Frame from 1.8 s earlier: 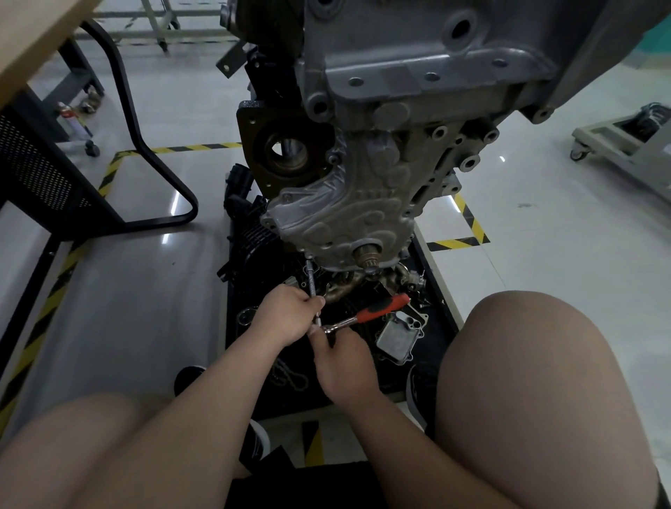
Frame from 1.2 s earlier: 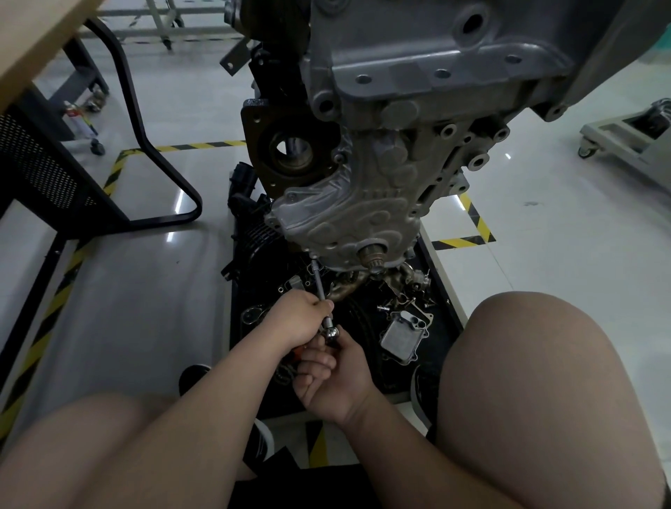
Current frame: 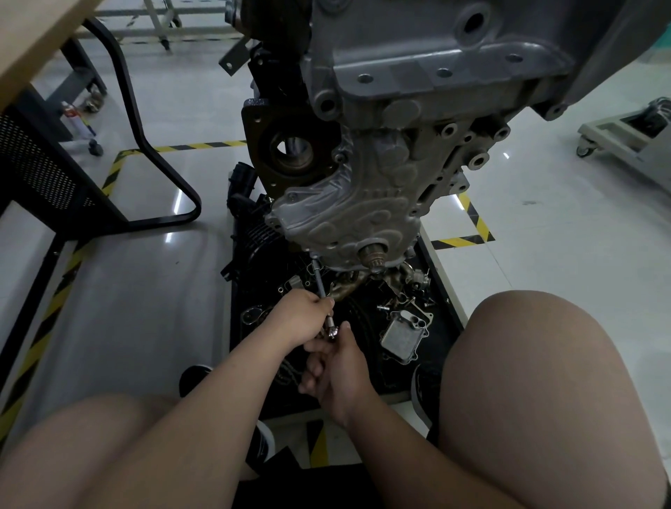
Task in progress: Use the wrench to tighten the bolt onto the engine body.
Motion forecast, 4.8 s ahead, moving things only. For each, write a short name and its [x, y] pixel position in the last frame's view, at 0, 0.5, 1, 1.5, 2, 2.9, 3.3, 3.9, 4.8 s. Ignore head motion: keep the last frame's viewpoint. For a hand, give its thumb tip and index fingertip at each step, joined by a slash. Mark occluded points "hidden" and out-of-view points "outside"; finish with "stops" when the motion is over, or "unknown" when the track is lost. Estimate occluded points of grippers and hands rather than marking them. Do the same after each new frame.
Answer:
right hand: [342, 320]/[301, 352] [336, 318]/[303, 354] [315, 328]/[330, 354] [341, 322]/[306, 343] [336, 318]/[308, 346] [335, 319]/[307, 340] [335, 318]/[310, 344] [323, 319]/[306, 346] [332, 316]/[313, 342]

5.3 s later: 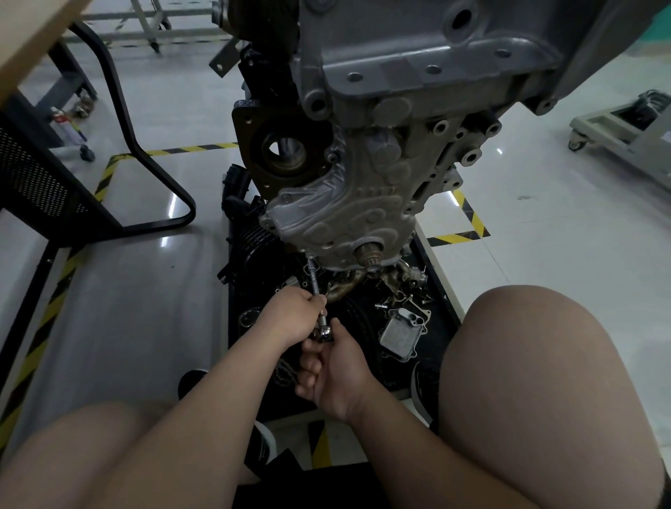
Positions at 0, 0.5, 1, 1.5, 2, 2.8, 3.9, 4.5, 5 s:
red-handled ratchet wrench with extension: [324, 331] [333, 327] [340, 327] [326, 329] [324, 330] [336, 322] [339, 324] [331, 328] [326, 329]
right hand: [331, 313]/[306, 349] [314, 322]/[314, 350] [324, 320]/[312, 344] [325, 318]/[311, 346] [327, 313]/[307, 345] [336, 314]/[318, 331] [322, 324]/[324, 336] [336, 313]/[314, 345] [330, 314]/[303, 340]

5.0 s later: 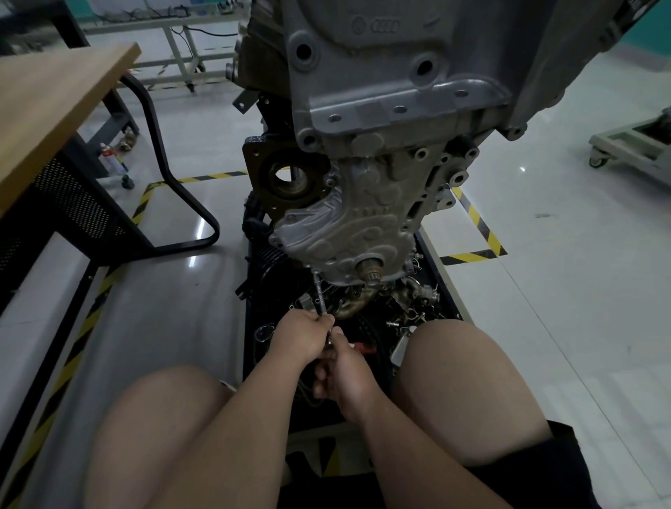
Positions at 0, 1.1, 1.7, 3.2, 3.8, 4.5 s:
red-handled ratchet wrench with extension: [329, 340] [332, 338] [331, 340] [332, 341] [346, 336] [333, 339]
right hand: [333, 325]/[307, 350] [336, 327]/[314, 352] [333, 325]/[318, 359] [337, 324]/[306, 353] [331, 334]/[335, 358] [341, 329]/[312, 355]

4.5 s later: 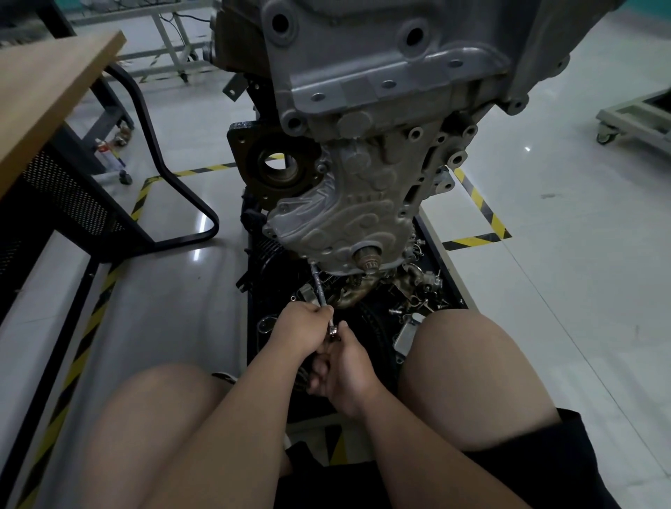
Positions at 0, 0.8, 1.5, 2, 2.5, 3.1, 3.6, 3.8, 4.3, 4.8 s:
red-handled ratchet wrench with extension: [332, 330] [347, 329] [333, 328] [333, 331] [345, 329] [349, 326] [333, 329] [332, 329] [330, 329] [343, 325]
right hand: [340, 319]/[311, 346] [330, 321]/[317, 347] [338, 318]/[319, 349] [336, 316]/[313, 347] [329, 322]/[319, 350] [335, 318]/[318, 346] [338, 317]/[321, 347] [337, 316]/[316, 345] [333, 319]/[317, 348] [327, 323]/[332, 350]

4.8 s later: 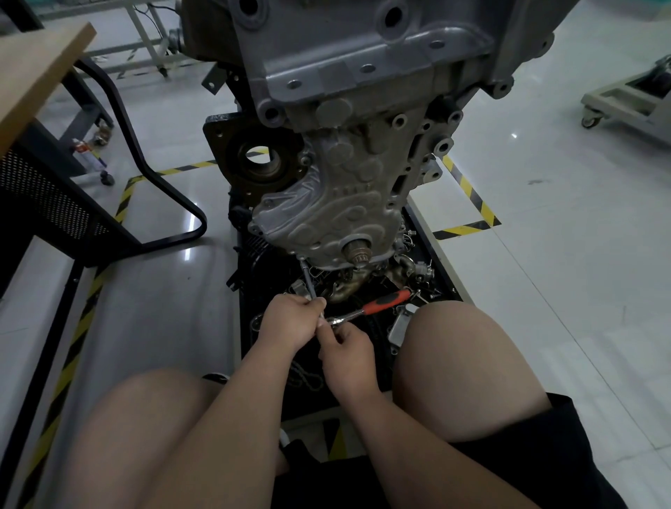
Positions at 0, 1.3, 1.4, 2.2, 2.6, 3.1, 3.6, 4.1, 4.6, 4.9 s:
red-handled ratchet wrench with extension: [334, 320] [335, 324] [332, 323] [324, 325] [321, 326] [333, 324] [340, 323] [322, 327] [325, 326] [328, 317]
right hand: [318, 319]/[323, 347] [318, 320]/[315, 348] [316, 322]/[326, 350] [328, 314]/[302, 339] [324, 313]/[303, 341] [317, 321]/[317, 348] [324, 318]/[309, 342] [326, 319]/[306, 335] [329, 310]/[310, 336] [311, 324]/[311, 323]

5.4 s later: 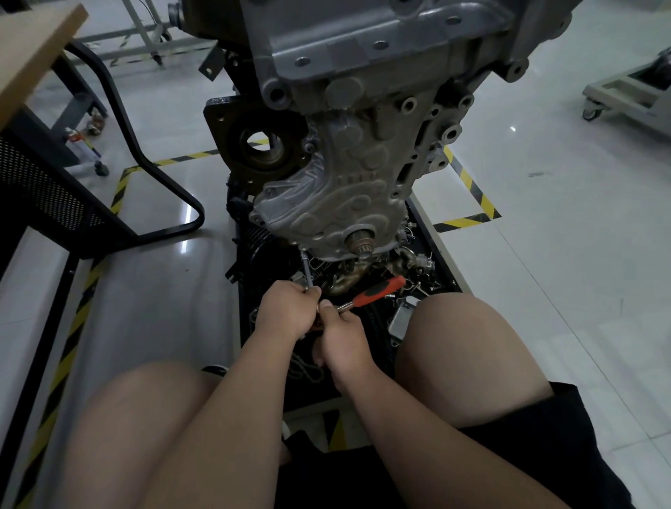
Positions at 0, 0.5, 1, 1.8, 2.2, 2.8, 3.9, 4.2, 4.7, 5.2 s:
red-handled ratchet wrench with extension: [339, 309] [324, 317] [362, 340] [443, 285] [444, 289] [443, 286] [438, 293] [430, 284] [434, 288] [446, 286]
left hand: [314, 287]/[308, 312] [315, 286]/[311, 309] [332, 296]/[332, 316] [423, 243]/[420, 265] [425, 242]/[425, 264] [421, 238]/[424, 260] [423, 242]/[421, 261] [416, 243]/[423, 258] [424, 257]/[432, 275] [428, 254]/[432, 274]
right hand: [325, 301]/[309, 322] [324, 302]/[303, 316] [345, 344]/[340, 359] [431, 274]/[428, 273] [434, 278]/[428, 276] [435, 273]/[426, 272] [433, 279]/[424, 280] [421, 278]/[419, 266] [431, 281]/[427, 286] [433, 274]/[429, 276]

